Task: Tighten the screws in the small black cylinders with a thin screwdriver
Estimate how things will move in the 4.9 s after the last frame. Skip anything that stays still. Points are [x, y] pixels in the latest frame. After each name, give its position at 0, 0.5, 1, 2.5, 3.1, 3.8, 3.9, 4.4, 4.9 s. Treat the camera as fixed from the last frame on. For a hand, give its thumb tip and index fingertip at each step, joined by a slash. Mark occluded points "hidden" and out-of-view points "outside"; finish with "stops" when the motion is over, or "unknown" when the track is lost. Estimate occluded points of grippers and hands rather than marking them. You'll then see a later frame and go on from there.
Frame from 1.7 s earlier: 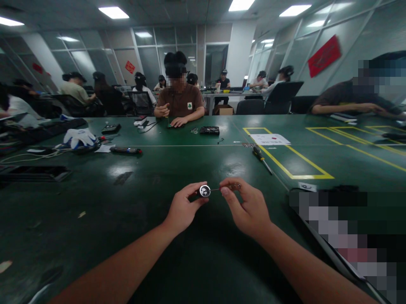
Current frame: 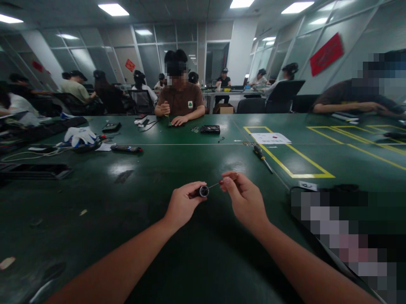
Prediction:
thin red-handled screwdriver: [221, 182] [225, 179] [220, 183] [217, 189] stops
right hand: [224, 178]/[221, 177] [232, 170]/[228, 175] [225, 180]/[221, 178] [219, 191]/[214, 189] [219, 191]/[214, 189] [219, 190]/[214, 188] stops

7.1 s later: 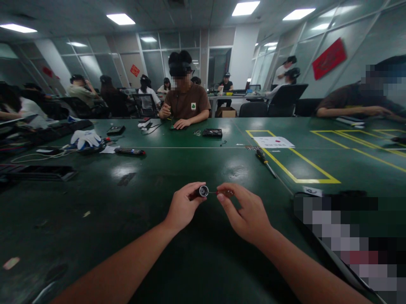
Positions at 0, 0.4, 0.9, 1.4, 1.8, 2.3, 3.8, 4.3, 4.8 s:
right hand: [221, 195]/[217, 192] [220, 196]/[216, 193] [221, 195]/[217, 190] [221, 194]/[217, 189] [220, 195]/[216, 191] [221, 194]/[216, 189] [218, 195]/[212, 192] [228, 177]/[224, 180] [229, 179]/[224, 180]

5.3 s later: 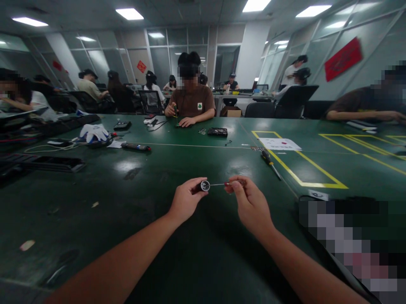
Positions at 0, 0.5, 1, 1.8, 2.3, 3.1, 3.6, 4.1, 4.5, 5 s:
right hand: [234, 181]/[229, 181] [229, 186]/[223, 183] [224, 191]/[219, 187] [235, 178]/[229, 180] [243, 174]/[237, 177] [227, 188]/[224, 183] [228, 188]/[223, 183] [227, 188]/[223, 184] [230, 184]/[223, 187] [239, 175]/[232, 180]

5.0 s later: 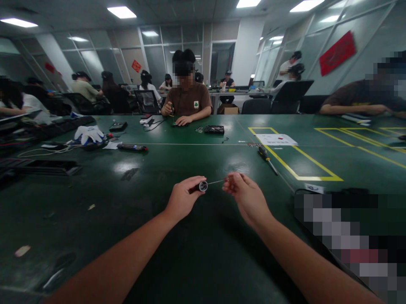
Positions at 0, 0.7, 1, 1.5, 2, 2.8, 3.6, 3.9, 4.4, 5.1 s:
right hand: [235, 171]/[229, 176] [230, 177]/[225, 177] [226, 183]/[222, 181] [223, 186]/[218, 183] [222, 187]/[217, 183] [223, 186]/[218, 181] [229, 176]/[225, 178] [232, 172]/[227, 177] [229, 177]/[225, 176] [222, 185]/[217, 181]

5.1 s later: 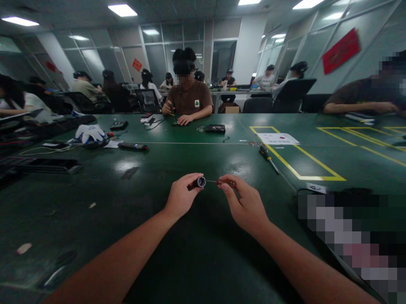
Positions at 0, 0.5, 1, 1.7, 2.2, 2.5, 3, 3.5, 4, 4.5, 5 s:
right hand: [224, 184]/[218, 180] [224, 184]/[219, 180] [224, 181]/[219, 183] [236, 169]/[231, 174] [219, 188]/[214, 185] [222, 184]/[217, 182] [220, 186]/[215, 183] [224, 180]/[223, 179] [225, 182]/[221, 182] [224, 183]/[220, 181] [227, 179]/[222, 178]

